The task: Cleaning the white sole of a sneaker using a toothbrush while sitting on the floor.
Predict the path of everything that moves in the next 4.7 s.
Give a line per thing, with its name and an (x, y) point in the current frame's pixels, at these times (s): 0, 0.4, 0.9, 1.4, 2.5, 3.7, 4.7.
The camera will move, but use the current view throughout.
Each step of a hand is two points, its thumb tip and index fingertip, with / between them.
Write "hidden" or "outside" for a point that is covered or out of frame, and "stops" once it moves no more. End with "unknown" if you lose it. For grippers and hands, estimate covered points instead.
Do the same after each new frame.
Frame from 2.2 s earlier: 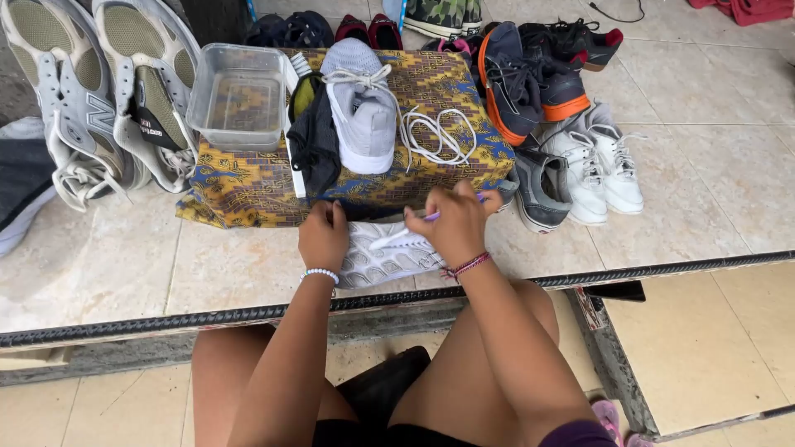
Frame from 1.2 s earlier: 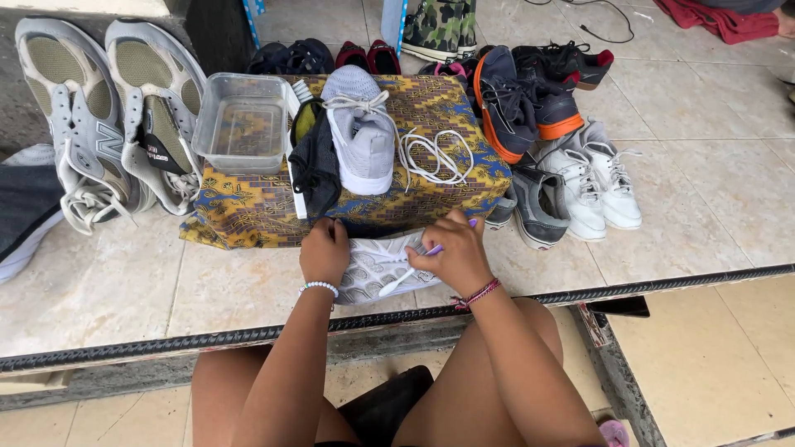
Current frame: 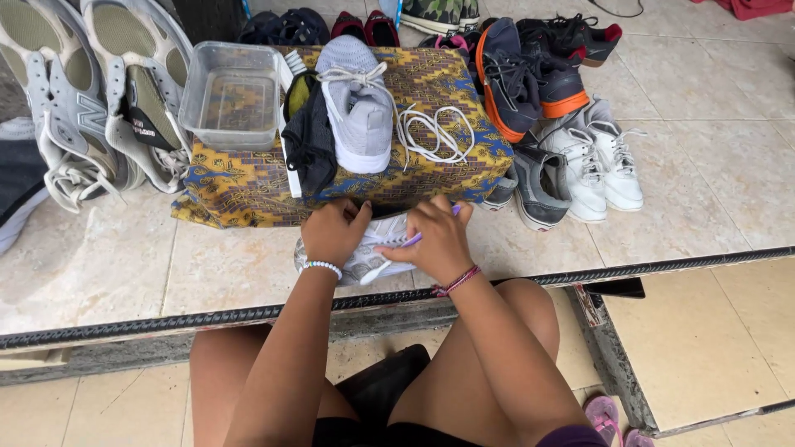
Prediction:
right hand: (380, 247)/(413, 236) (390, 228)/(421, 234) (391, 233)/(421, 236) (374, 251)/(409, 248) (392, 239)/(424, 241) stops

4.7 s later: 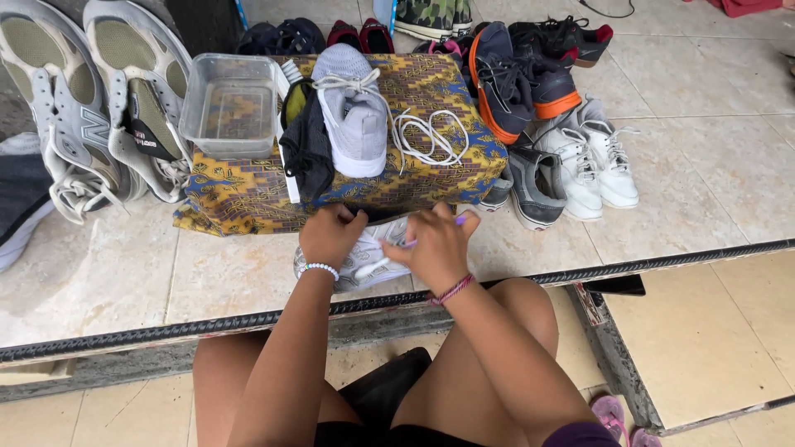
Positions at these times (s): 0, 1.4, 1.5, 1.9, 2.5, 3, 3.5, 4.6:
purple and white toothbrush: (410, 246) (428, 224) (428, 232) (413, 203) (292, 112) (309, 144) (403, 243) (415, 241)
right hand: (382, 241)/(412, 245) (402, 215)/(430, 226) (403, 227)/(434, 238) (426, 216)/(408, 192) (293, 113)/(285, 106) (340, 163)/(320, 144) (375, 246)/(408, 244) (394, 231)/(415, 239)

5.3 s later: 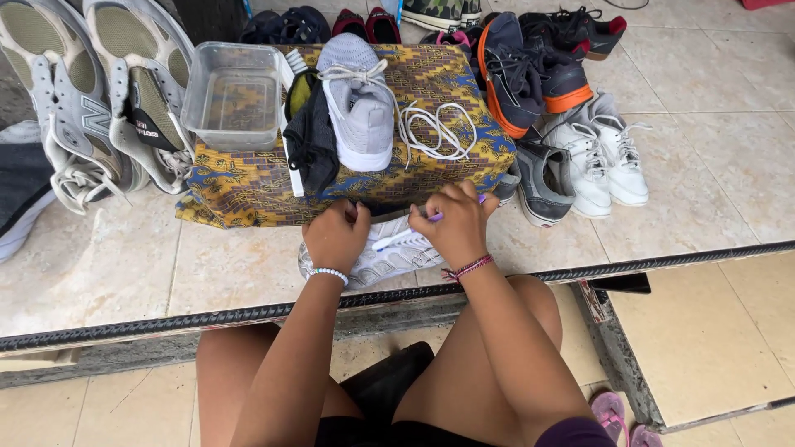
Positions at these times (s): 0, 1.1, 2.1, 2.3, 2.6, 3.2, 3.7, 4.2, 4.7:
purple and white toothbrush: (429, 221) (422, 234) (435, 230) (436, 228) (434, 224) (435, 225) (420, 232) (403, 250) (414, 247)
right hand: (411, 207)/(435, 222) (395, 224)/(424, 236) (407, 222)/(436, 232) (410, 219)/(438, 231) (409, 218)/(438, 225) (408, 219)/(437, 225) (399, 227)/(421, 233) (382, 245)/(407, 246) (389, 243)/(420, 245)

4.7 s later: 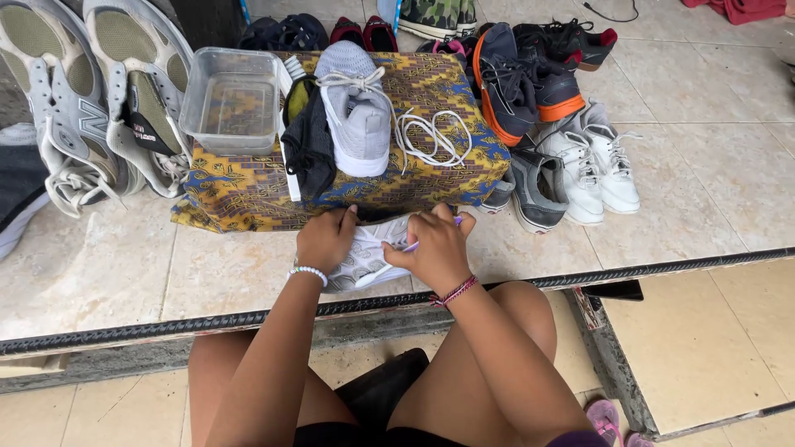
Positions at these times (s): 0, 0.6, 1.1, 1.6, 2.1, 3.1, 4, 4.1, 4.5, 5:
white mesh sneaker without laces: (373, 253) (374, 255) (378, 262) (387, 261) (385, 264) (391, 267) (392, 265) (392, 264) (390, 264) (382, 254)
purple and white toothbrush: (409, 250) (419, 251) (417, 238) (432, 224) (424, 216) (448, 223) (408, 219) (412, 222) (418, 220) (401, 235)
left hand: (350, 210)/(351, 235) (343, 211)/(346, 236) (351, 213)/(350, 245) (328, 206)/(349, 220) (320, 207)/(350, 227) (338, 225)/(344, 244) (349, 222)/(343, 252) (349, 223)/(342, 251) (349, 223)/(347, 224) (334, 217)/(332, 214)
right hand: (385, 245)/(415, 248) (394, 246)/(424, 248) (388, 238)/(416, 241) (413, 210)/(436, 223) (401, 205)/(430, 215) (423, 212)/(455, 224) (379, 209)/(412, 218) (386, 214)/(418, 224) (423, 227)/(417, 213) (416, 245)/(390, 221)

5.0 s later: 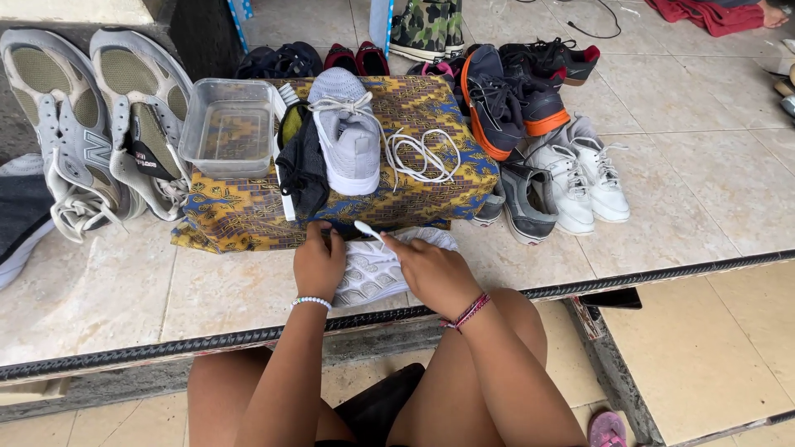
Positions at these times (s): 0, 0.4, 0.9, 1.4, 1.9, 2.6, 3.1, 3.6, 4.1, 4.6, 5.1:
purple and white toothbrush: (395, 248) (375, 268) (377, 263) (386, 269) (390, 282) (394, 264) (413, 273) (400, 270) (380, 280) (372, 280) (374, 272)
left hand: (331, 233)/(330, 230) (329, 236)/(325, 233) (340, 235)/(330, 237) (340, 239)/(335, 249) (342, 238)/(335, 251) (344, 238)/(339, 249) (345, 241)/(341, 250) (342, 240)/(335, 253) (331, 231)/(330, 244) stops
right hand: (409, 257)/(384, 236) (383, 282)/(368, 257) (379, 273)/(369, 248) (387, 278)/(377, 260) (398, 288)/(383, 272) (396, 270)/(384, 252) (419, 279)/(404, 265) (404, 278)/(388, 261) (385, 288)/(374, 269) (374, 287)/(360, 269) (378, 278)/(363, 262)

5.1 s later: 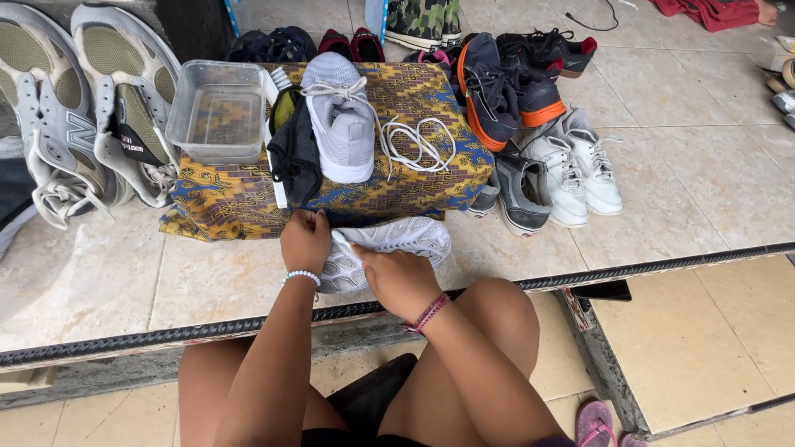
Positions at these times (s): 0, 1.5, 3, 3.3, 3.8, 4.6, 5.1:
left hand: (321, 216)/(320, 227) (301, 213)/(304, 221) (314, 220)/(310, 227) (322, 219)/(317, 230) (315, 221)/(312, 231) (315, 223)/(311, 223) (317, 223)/(313, 222)

